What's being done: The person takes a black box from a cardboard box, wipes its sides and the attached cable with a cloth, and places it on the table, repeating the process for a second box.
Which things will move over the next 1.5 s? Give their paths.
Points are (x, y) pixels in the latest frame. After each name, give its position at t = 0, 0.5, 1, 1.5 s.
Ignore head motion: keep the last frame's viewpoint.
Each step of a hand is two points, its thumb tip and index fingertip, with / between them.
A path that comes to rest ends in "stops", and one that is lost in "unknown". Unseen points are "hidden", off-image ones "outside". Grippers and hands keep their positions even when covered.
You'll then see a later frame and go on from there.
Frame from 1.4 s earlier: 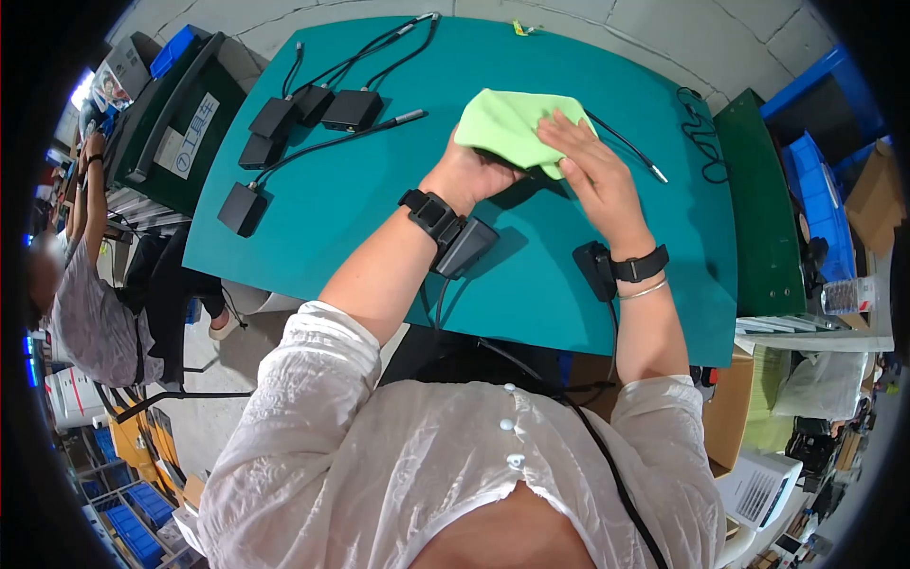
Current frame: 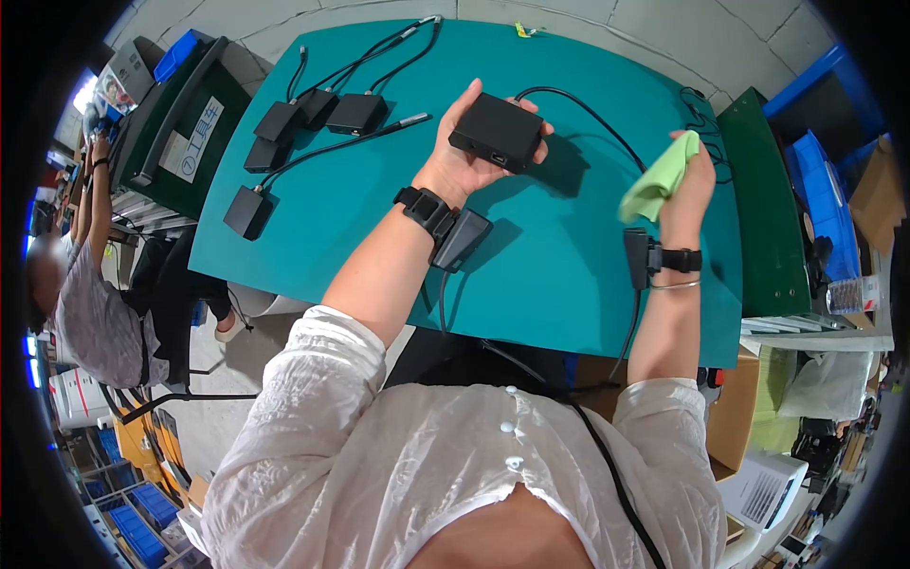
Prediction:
black box with attached cable: (498, 132) (509, 150) (516, 157) (548, 145)
light green cloth: (661, 176) (596, 194) (606, 193) (606, 193)
left hand: (476, 79)/(542, 102) (482, 80)/(563, 106) (501, 87)/(575, 124) (530, 117)/(540, 126)
right hand: (684, 147)/(666, 138) (588, 153)/(581, 149) (615, 137)/(601, 117) (673, 127)/(642, 125)

